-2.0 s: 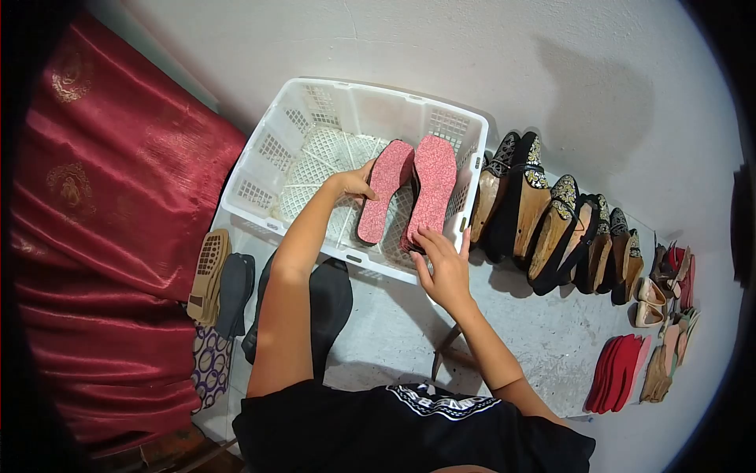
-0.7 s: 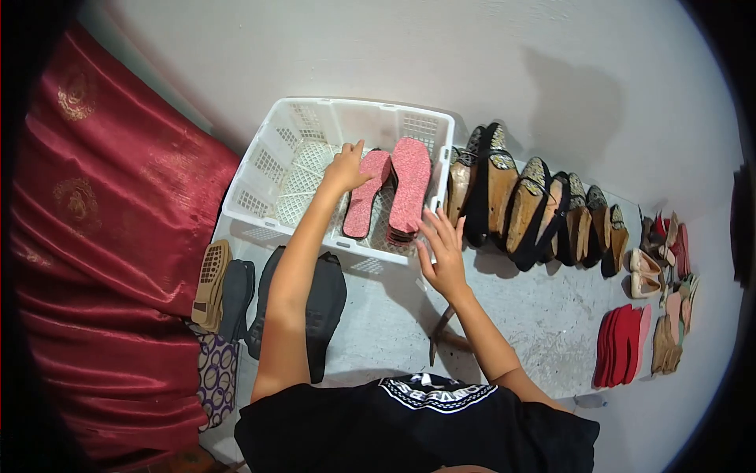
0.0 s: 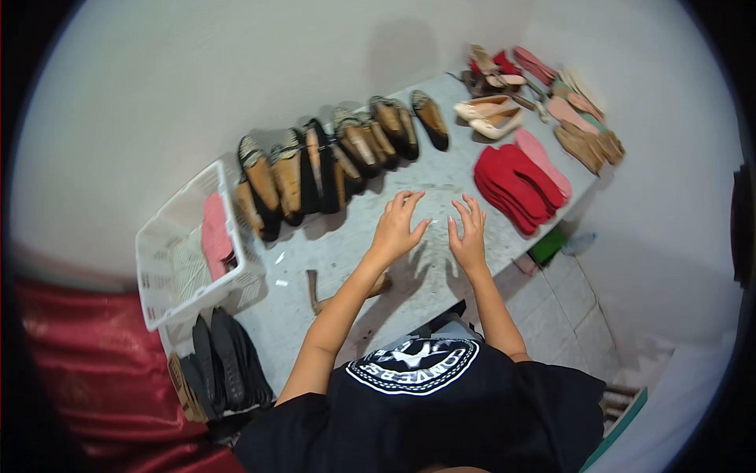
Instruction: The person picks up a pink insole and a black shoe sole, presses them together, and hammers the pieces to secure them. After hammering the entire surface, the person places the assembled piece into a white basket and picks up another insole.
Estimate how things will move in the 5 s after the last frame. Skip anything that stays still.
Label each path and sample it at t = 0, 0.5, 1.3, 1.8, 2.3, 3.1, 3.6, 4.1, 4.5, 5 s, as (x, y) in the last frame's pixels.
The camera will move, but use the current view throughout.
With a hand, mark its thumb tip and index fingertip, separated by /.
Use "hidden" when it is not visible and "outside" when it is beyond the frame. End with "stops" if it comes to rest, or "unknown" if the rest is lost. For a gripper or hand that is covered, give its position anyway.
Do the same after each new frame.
pink patterned insole: (542, 161) (542, 161) (539, 160) (500, 140) (302, 286) (232, 353) (239, 343) (246, 334) (240, 346) (239, 358)
black shoe sole: (207, 361) (207, 361) (207, 361) (207, 361) (207, 361) (207, 361) (204, 360) (253, 377) (257, 390) (242, 395)
left hand: (427, 223)/(422, 194) (545, 235)/(553, 191) (554, 221)/(552, 179) (495, 219)/(479, 184) (332, 339)/(294, 327) (211, 373)/(196, 373) (217, 372)/(200, 374) (260, 401)/(247, 380) (258, 408)/(236, 389) (237, 429)/(229, 395)
right hand: (451, 221)/(454, 203) (568, 195)/(570, 184) (555, 184)/(557, 161) (508, 189)/(522, 159) (337, 335)/(325, 297) (268, 386)/(248, 356) (274, 375)/(255, 345) (270, 370)/(254, 341) (267, 385)/(248, 356) (269, 399)/(249, 368)

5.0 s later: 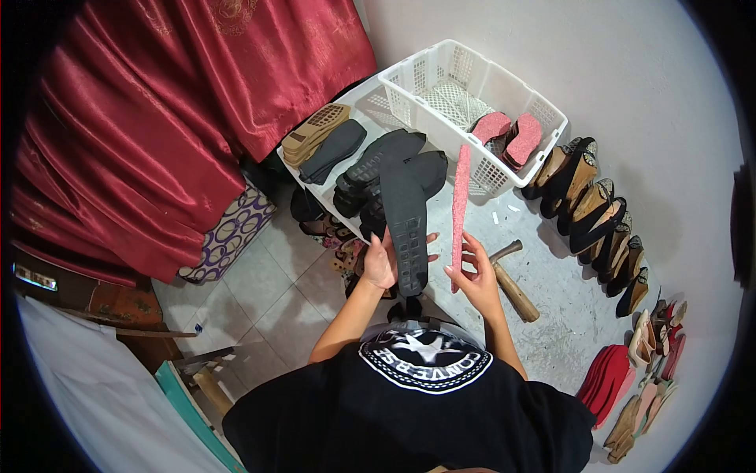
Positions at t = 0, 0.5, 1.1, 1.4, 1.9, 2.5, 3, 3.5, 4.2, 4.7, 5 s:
pink patterned insole: (459, 215) (415, 220) (410, 221) (398, 236) (389, 239) (384, 231) (385, 229) (420, 239) (429, 238) (420, 208) (428, 196)
black shoe sole: (406, 225) (386, 218) (407, 269) (371, 239) (431, 293) hidden hidden hidden hidden (407, 209) (423, 209)
wooden-handled hammer: (508, 284) (508, 284) (508, 284) (508, 284) (508, 284) (508, 284) (508, 284) (509, 285) (495, 281) (466, 277) (459, 282)
left hand: (371, 233)/(408, 212) (375, 229)/(419, 215) (400, 237)/(420, 212) (393, 230)/(404, 213) (377, 227)/(387, 212) (384, 231)/(384, 207) (377, 225)/(385, 203) (416, 233)/(431, 223) (431, 235)/(438, 222) (422, 208)/(410, 198) (420, 210)/(409, 188)
right hand: (446, 269)/(464, 234) (422, 294)/(438, 249) (420, 295)/(432, 252) (421, 295)/(431, 254) (426, 302)/(437, 256) (422, 302)/(431, 264) (424, 303)/(431, 269) (495, 276)/(500, 260) (501, 255)/(502, 257) (436, 275)/(458, 248) (440, 273)/(454, 253)

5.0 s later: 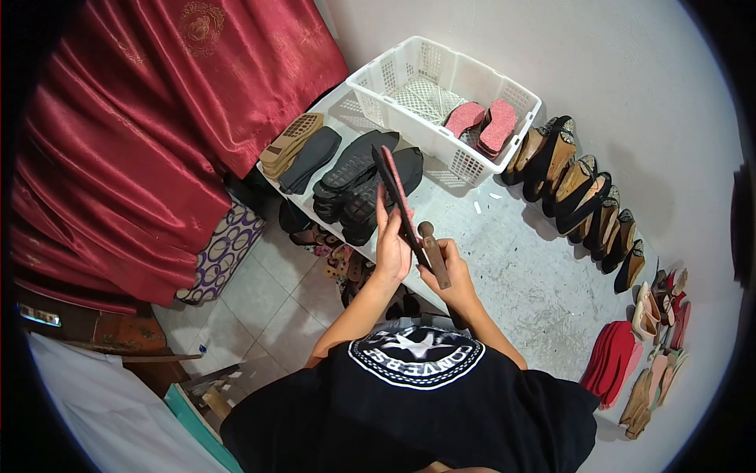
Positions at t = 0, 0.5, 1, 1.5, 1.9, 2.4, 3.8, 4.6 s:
pink patterned insole: (398, 193) (352, 188) (358, 194) (387, 207) (389, 204) (384, 205) (382, 199) (371, 186)
black shoe sole: (397, 206) (393, 224) (394, 232) (412, 251) (411, 250) (409, 245) (407, 240) (403, 225)
wooden-handled hammer: (442, 274) (453, 276) (472, 254) (460, 258) (460, 258) (470, 246) (467, 246) (456, 273)
left hand: (391, 207)/(380, 187) (397, 212)/(409, 188) (396, 215)/(411, 205) (374, 231)/(427, 229) (376, 233)/(425, 226) (372, 229)/(428, 220) (367, 215)/(425, 210) (359, 204)/(420, 203)
right hand: (419, 268)/(432, 246) (421, 273)/(430, 248) (452, 241)/(465, 241) (432, 247)/(445, 241) (432, 249)/(444, 240) (443, 233)/(454, 228) (448, 233)/(451, 234) (425, 268)/(438, 257)

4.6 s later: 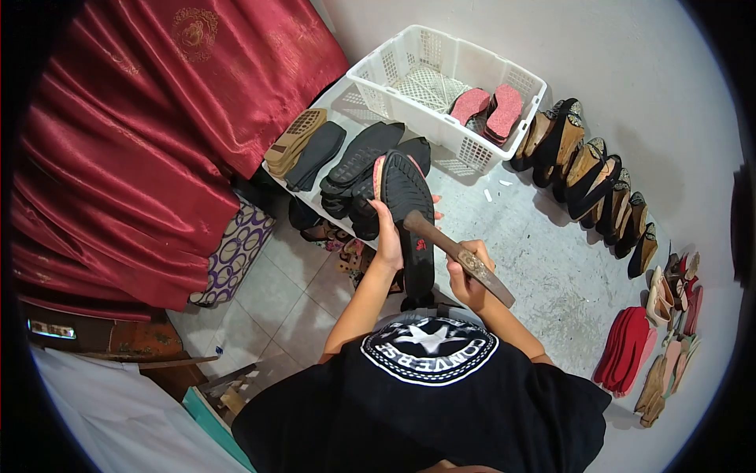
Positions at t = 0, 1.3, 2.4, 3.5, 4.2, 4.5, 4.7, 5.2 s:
pink patterned insole: (378, 180) hidden (332, 158) (386, 168) (397, 170) (392, 163) (372, 162) (347, 160)
black shoe sole: (412, 218) (384, 194) (382, 202) (420, 215) (425, 222) (421, 218) (410, 211) (397, 205)
wooden-handled hammer: (469, 266) (477, 299) (477, 271) (479, 226) (484, 241) (473, 240) (485, 260) (479, 272)
left hand: (367, 199)/(429, 195) (326, 176)/(377, 151) (327, 180)/(379, 152) (374, 187)/(437, 187) (384, 191)/(442, 193) (378, 189)/(438, 186) (364, 184)/(425, 174) (343, 177)/(398, 158)
right hand: (437, 261)/(450, 250) (443, 299)/(459, 284) (452, 267)/(463, 260) (456, 216)/(464, 212) (463, 229)/(466, 228) (447, 235)/(455, 231) (453, 256)/(462, 249) (453, 269)/(465, 259)

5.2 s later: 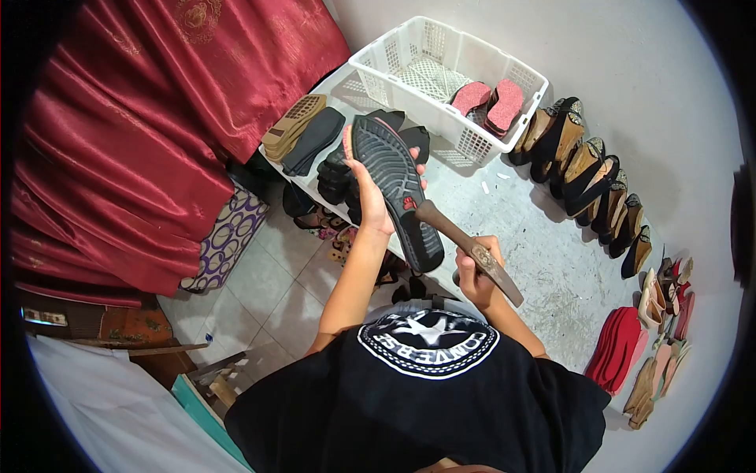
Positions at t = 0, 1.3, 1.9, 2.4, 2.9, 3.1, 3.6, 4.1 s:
pink patterned insole: (348, 142) (391, 176) (387, 177) (418, 196) (418, 202) (420, 198) stops
black shoe sole: (397, 189) (383, 181) hidden hidden hidden hidden hidden hidden
wooden-handled hammer: (478, 259) (462, 261) (447, 265) (458, 220) (499, 203) (494, 219) (461, 238) (466, 237)
left hand: (343, 158)/(399, 143) (353, 150)/(359, 150) (342, 159)/(397, 143) (376, 176)/(426, 163) (372, 178)/(440, 170) (374, 173)/(441, 165) (375, 165)/(444, 172) (373, 166)/(440, 163)
right hand: (452, 254)/(465, 245) (434, 251)/(454, 245) (419, 260)/(440, 249) (423, 219)/(443, 180) (466, 188)/(492, 161) (457, 200)/(484, 172) (428, 232)/(450, 203) (438, 231)/(456, 205)

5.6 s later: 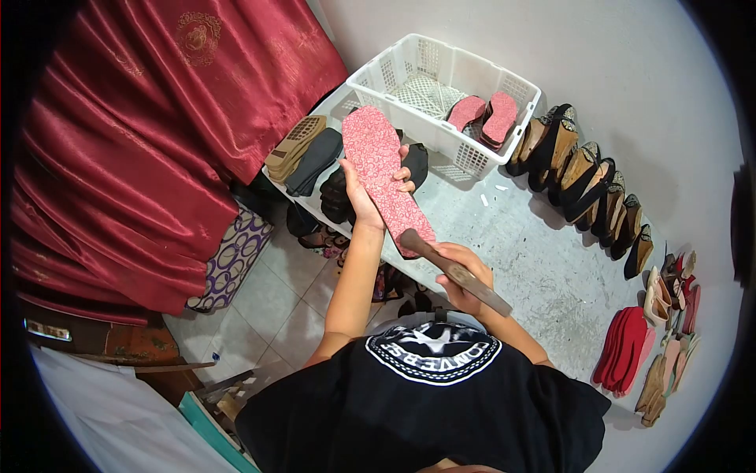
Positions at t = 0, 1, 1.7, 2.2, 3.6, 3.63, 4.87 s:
pink patterned insole: (385, 182) (410, 210) (418, 204) (436, 182) (467, 104) (466, 106) (463, 116)
wooden-handled hammer: (459, 277) (498, 248) (472, 258) stops
left hand: (338, 157)/(389, 138) (372, 183)/(422, 178) (382, 177)/(430, 171) (417, 159)/(440, 154) (460, 106)/(466, 86) (459, 108)/(465, 88) (455, 118)/(462, 105)
right hand: (428, 279)/(438, 249) (473, 224)/(477, 208) (448, 249)/(433, 255) (458, 245)/(446, 243) (480, 118)/(489, 114) stops

